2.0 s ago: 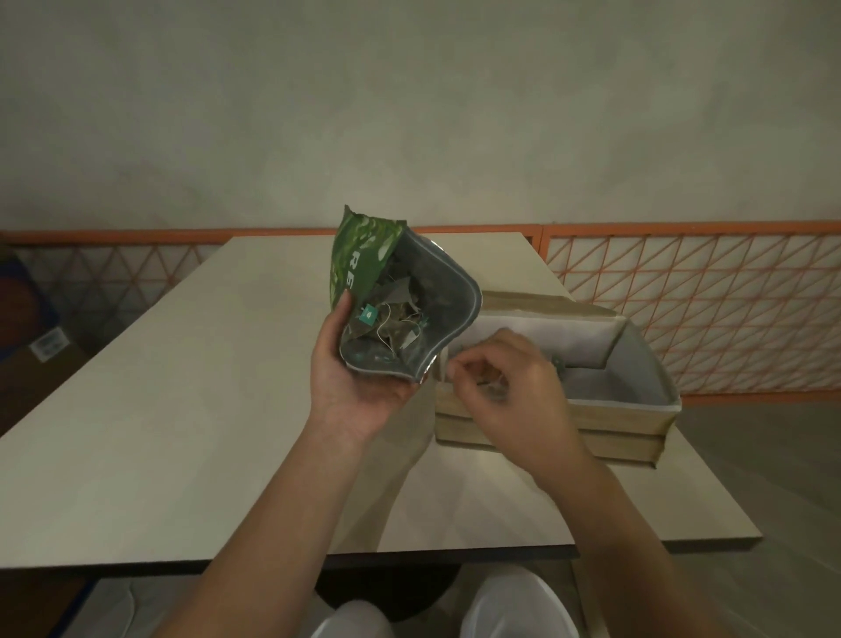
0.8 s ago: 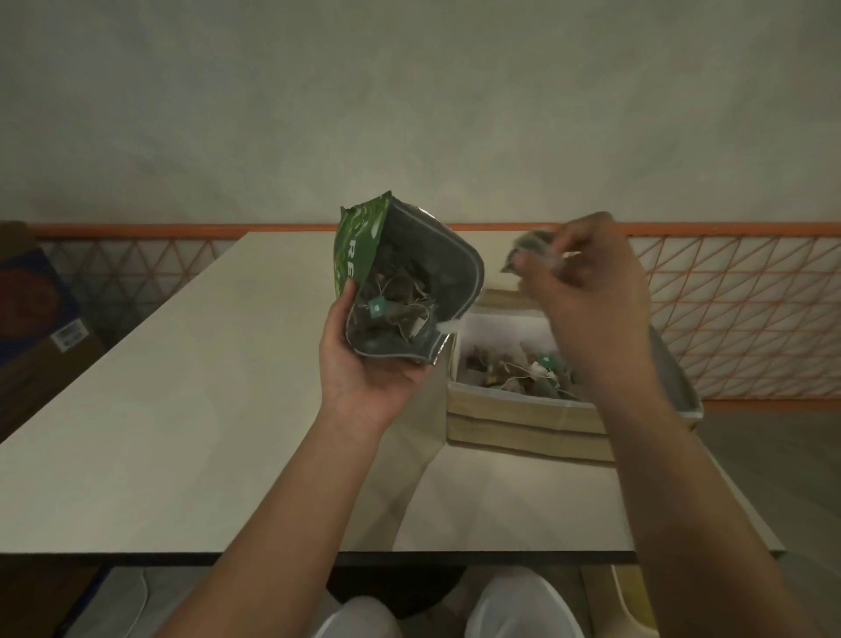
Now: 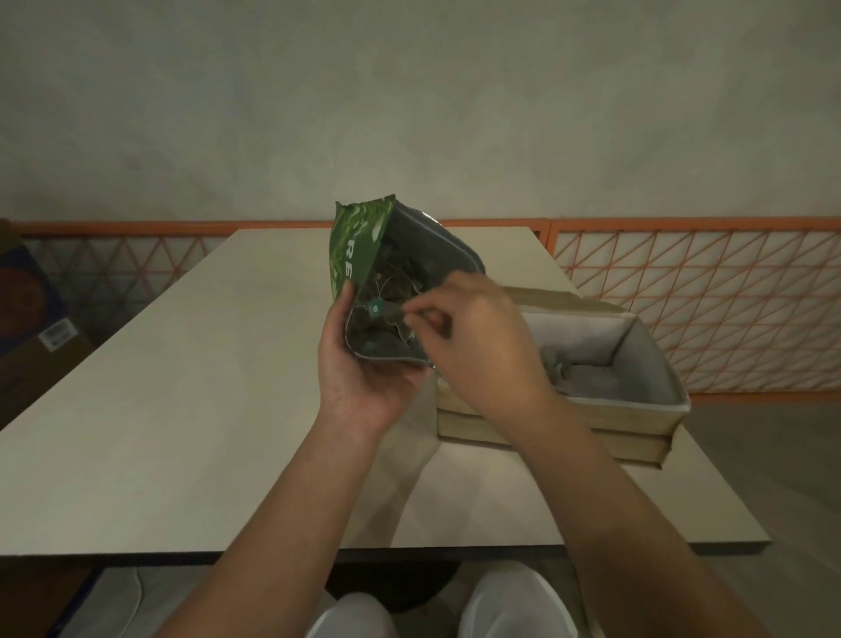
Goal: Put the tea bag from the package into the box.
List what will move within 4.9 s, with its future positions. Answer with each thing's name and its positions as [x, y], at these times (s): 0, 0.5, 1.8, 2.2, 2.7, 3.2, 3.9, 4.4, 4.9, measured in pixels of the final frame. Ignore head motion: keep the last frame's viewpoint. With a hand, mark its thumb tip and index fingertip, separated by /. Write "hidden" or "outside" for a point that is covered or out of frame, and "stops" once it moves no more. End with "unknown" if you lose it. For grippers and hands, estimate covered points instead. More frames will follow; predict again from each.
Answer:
pyramid tea bag: hidden hidden hidden hidden [423, 305] [503, 361] hidden hidden hidden
left hand: [360, 285]/[412, 277] [345, 287]/[394, 277] [343, 285]/[393, 277] [338, 283]/[387, 278] [353, 284]/[409, 282] [356, 282]/[408, 278] [354, 287]/[405, 281] [356, 285]/[406, 282] [360, 285]/[411, 282]
right hand: [411, 313]/[407, 305] [383, 318]/[387, 304] [366, 304]/[351, 297] [338, 324]/[338, 315] [433, 309]/[435, 300] [490, 332]/[495, 325] [389, 300]/[368, 293] [375, 316]/[378, 301] [424, 305]/[425, 294]

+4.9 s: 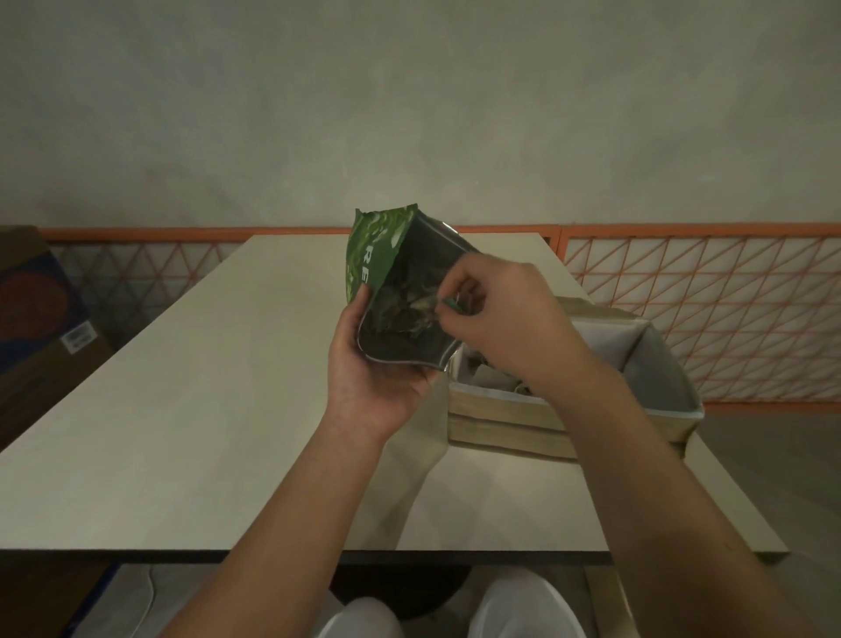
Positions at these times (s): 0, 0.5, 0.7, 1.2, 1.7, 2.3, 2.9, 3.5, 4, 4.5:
green foil tea pouch: [406, 284] [421, 279] [422, 279] [420, 280] [416, 279] [406, 265] [409, 280] [421, 276] stops
pair of pyramid tea bags: [453, 303] [550, 279] [535, 321] [503, 373] hidden hidden hidden hidden hidden hidden
pyramid tea bag: hidden hidden hidden hidden hidden hidden [455, 300] [568, 245] [526, 351] hidden
right hand: [437, 310]/[437, 299] [554, 257]/[564, 243] [529, 304]/[538, 297] [502, 393]/[489, 383] [498, 316]/[494, 306] [391, 317]/[369, 275] [434, 321]/[434, 296] [534, 248]/[541, 223] [511, 337]/[506, 332] [430, 332]/[438, 309]

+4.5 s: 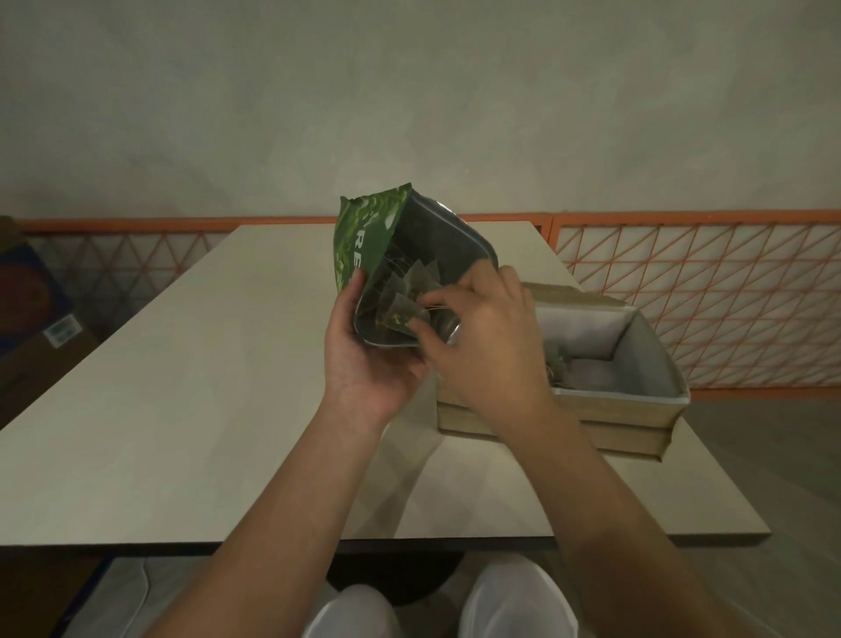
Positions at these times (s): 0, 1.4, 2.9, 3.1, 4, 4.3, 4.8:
pyramid tea bag: [403, 314] [498, 342] hidden hidden hidden hidden hidden
bunch of tea bags with green tags: hidden [407, 287] [413, 306] stops
left hand: [369, 273]/[423, 270] [370, 266]/[416, 261] [366, 269]/[410, 263] stops
right hand: [417, 321]/[425, 297] [508, 319]/[501, 295] [506, 338]/[498, 327] [506, 319]/[491, 314] [482, 339]/[477, 309] [492, 328]/[479, 317] [500, 317]/[509, 314]

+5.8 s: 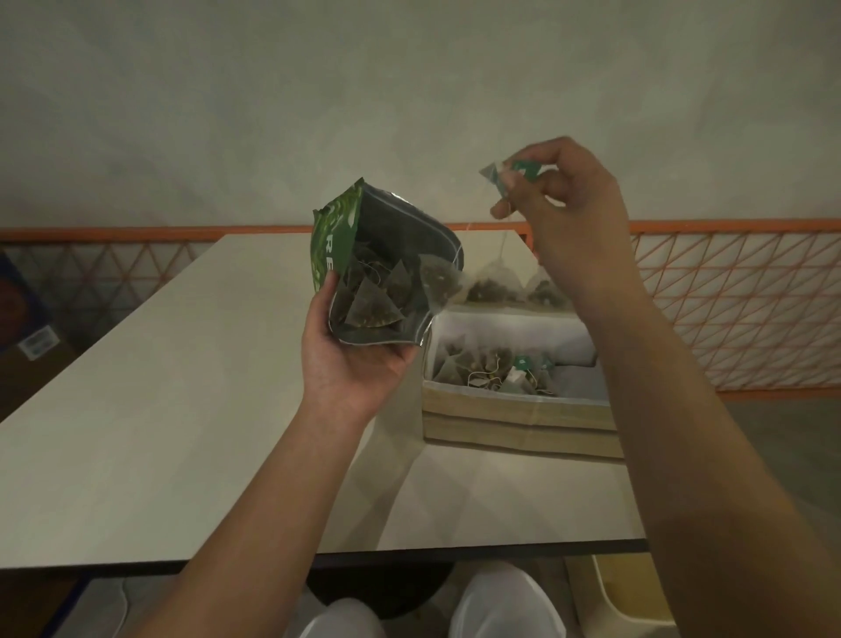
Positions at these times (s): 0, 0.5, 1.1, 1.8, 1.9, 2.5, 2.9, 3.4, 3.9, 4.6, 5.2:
bunch of tea bags with green tags: [494, 284] [515, 327] [533, 360] [520, 373] [514, 374] hidden hidden hidden hidden hidden hidden
pyramid tea bag: [372, 308] [372, 305] [375, 308] [378, 309] [377, 309] [375, 312] [368, 310] [363, 314] [401, 315] [507, 343] hidden
right hand: [511, 170]/[512, 166] [568, 252]/[563, 248] [586, 274]/[578, 266] [508, 374]/[502, 371] [513, 389]/[505, 385] [517, 346]/[514, 345] [486, 332]/[493, 355] [366, 312]/[381, 295] [410, 324]/[405, 300] [515, 337]/[511, 334] [409, 280]/[404, 272]

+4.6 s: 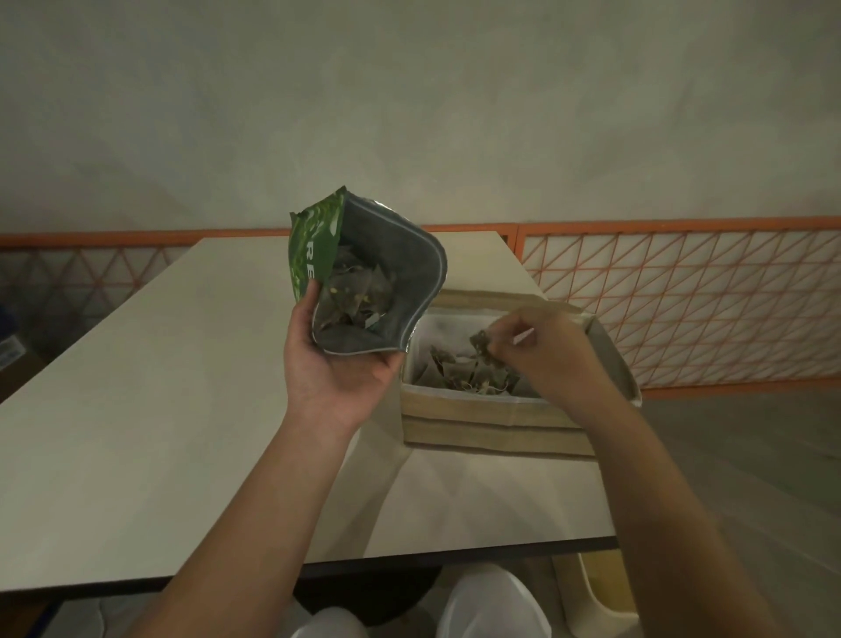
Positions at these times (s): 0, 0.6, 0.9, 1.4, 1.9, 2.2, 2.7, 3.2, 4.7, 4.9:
green foil tea pouch: [365, 272] [351, 270] [342, 260] [349, 264] [363, 271] [368, 277] [365, 281] [358, 271] [371, 282] [366, 283]
pyramid tea bag: hidden hidden hidden [333, 302] [489, 273] [529, 323] hidden hidden hidden hidden
left hand: [325, 282]/[374, 274] [304, 275]/[363, 271] [300, 280]/[354, 274] [303, 282]/[357, 278] [315, 279]/[373, 273] [323, 284]/[377, 277] [318, 287]/[373, 281] [313, 287]/[366, 280] [323, 287]/[377, 281] [317, 286]/[375, 283]
right hand: [492, 338]/[489, 336] [383, 284]/[378, 275] [355, 303]/[334, 275] [344, 295]/[345, 294] [488, 284]/[505, 293] [508, 327]/[524, 308] [469, 356]/[478, 390] [368, 305]/[342, 286] [519, 348]/[526, 353] [460, 307]/[462, 309]

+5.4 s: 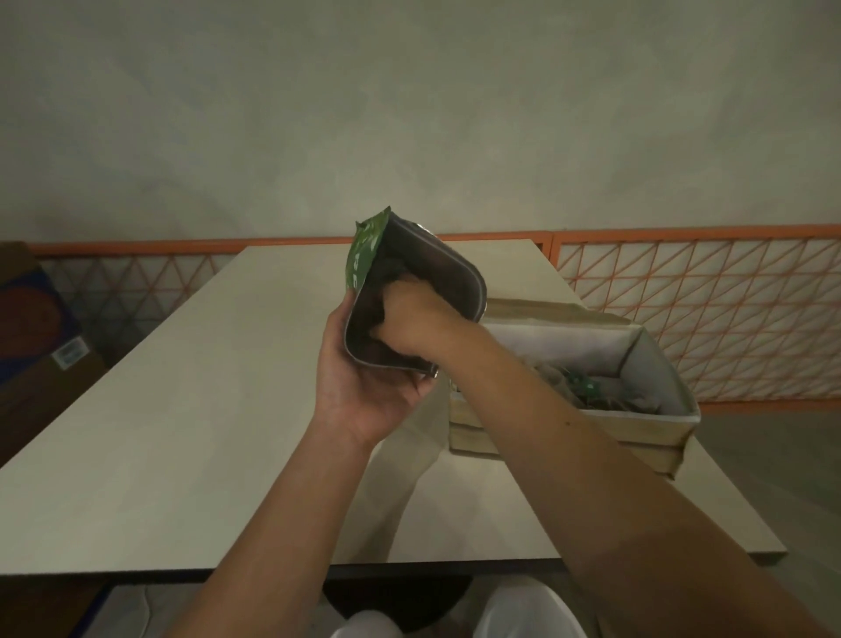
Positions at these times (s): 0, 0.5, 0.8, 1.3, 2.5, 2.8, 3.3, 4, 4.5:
green foil tea pouch: [410, 283] [420, 285] [415, 290] [429, 298] [417, 290] [433, 290] [435, 293] [407, 304] [410, 270]
pyramid tea bag: hidden hidden [464, 285] [516, 376] hidden hidden hidden hidden hidden
pyramid tea bag: hidden hidden hidden hidden [419, 328] [470, 324] [571, 369] hidden hidden
left hand: [360, 292]/[412, 294] [370, 296]/[423, 296] [375, 292]/[433, 293] [383, 297]/[440, 298] [386, 291]/[432, 290] [387, 291]/[435, 287] [389, 294]/[442, 289] [368, 295]/[424, 297] [380, 267]/[433, 267]
right hand: [373, 325]/[375, 300] [364, 336]/[378, 332] [454, 294]/[455, 254] [514, 345]/[522, 344] [444, 254]/[437, 259] [530, 202]/[524, 204] [593, 265]/[584, 264] [406, 240]/[398, 237] [423, 219]/[411, 211]

